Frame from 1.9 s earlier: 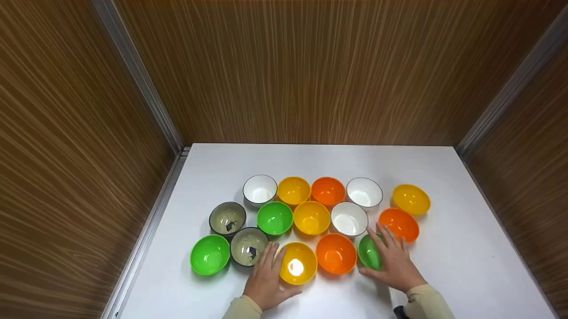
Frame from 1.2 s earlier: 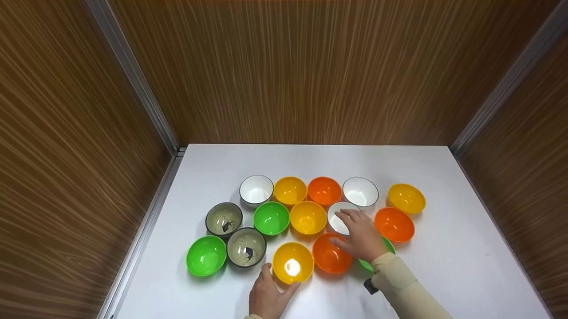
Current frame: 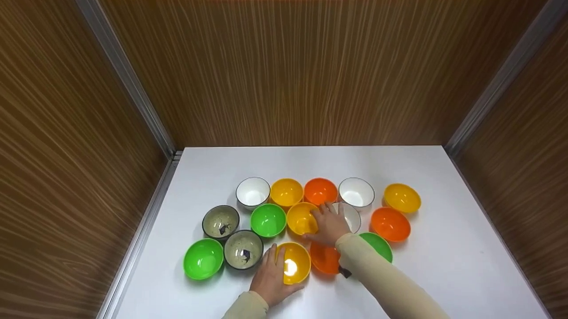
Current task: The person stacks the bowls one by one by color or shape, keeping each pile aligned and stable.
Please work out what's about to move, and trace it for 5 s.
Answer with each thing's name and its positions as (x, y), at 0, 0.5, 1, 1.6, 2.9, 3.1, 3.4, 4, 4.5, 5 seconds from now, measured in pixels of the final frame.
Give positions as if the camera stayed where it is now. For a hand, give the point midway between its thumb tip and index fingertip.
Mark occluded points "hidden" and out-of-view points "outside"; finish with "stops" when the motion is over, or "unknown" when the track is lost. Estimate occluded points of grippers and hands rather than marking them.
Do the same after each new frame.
yellow plastic bowl: (304, 219) (303, 219) (303, 219) (305, 217) (308, 224) (307, 226) (302, 235) (295, 246) (291, 248) (290, 248)
left hand: (299, 262) (298, 261) (298, 261) (295, 258) (295, 249) (294, 249) (292, 249) stops
right hand: (311, 220) (311, 222) (310, 221) (314, 217) (317, 224) (317, 226) (313, 234) (307, 244) (303, 246) (301, 247)

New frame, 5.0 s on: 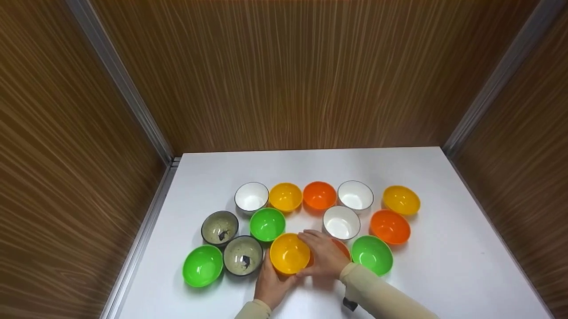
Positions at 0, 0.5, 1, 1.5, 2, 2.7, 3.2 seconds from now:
right hand: (301, 251) (301, 252) (302, 252) (309, 235) (359, 191) (420, 182) (433, 195)

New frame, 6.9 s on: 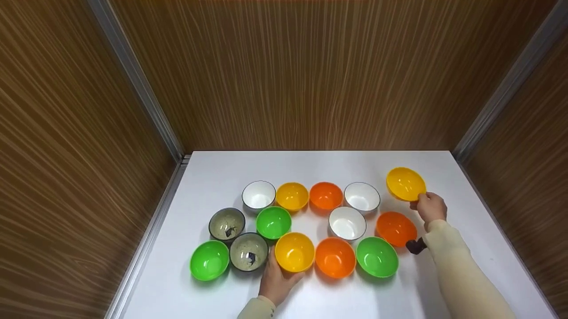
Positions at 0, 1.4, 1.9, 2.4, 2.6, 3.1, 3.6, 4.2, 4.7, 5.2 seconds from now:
yellow plastic bowl: (295, 253) (295, 253) (295, 252) (294, 258) (294, 261) (294, 268) hidden hidden hidden hidden
yellow plastic bowl: hidden (341, 194) (326, 207) (311, 224) (305, 231) (297, 245) (295, 250) stops

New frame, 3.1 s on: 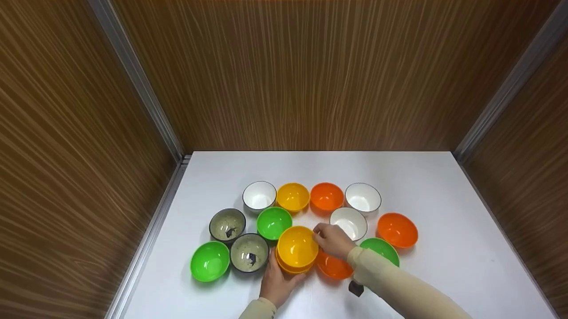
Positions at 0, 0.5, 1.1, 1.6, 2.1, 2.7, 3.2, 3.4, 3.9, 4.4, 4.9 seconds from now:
right hand: (317, 233) (315, 237) (313, 237) (313, 234) (314, 213) (308, 205) (307, 204) (307, 206) (305, 209) (304, 210) (306, 201)

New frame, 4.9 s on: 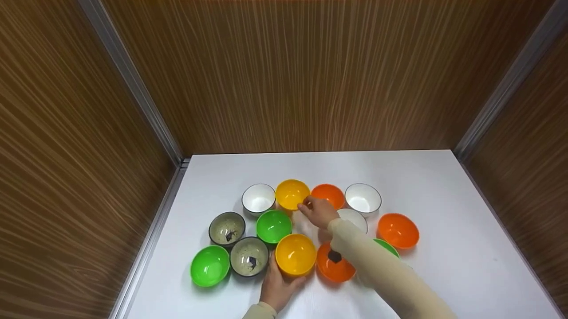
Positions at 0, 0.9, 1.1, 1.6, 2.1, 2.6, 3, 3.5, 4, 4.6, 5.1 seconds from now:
yellow plastic bowl: (296, 254) (295, 254) (295, 260) (296, 268) hidden hidden hidden hidden hidden hidden hidden
yellow plastic bowl: (293, 195) (298, 209) (298, 228) (297, 244) (299, 252) stops
right hand: (305, 204) (318, 207) (317, 212) (313, 227) (315, 234) (313, 236) (312, 235) (312, 236) (309, 236) (308, 248) (307, 248)

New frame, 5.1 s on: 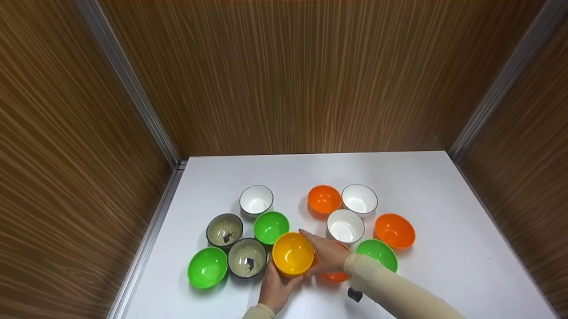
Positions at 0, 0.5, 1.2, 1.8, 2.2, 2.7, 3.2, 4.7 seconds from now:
yellow plastic bowl: (293, 253) (295, 244) (308, 224) stops
left hand: (292, 259) (295, 250) (306, 231) (312, 228) (313, 230) (311, 232) (310, 232) (320, 259)
right hand: (305, 249) (307, 239) (317, 225) (322, 219) (321, 220) (319, 222) (319, 223) (343, 236)

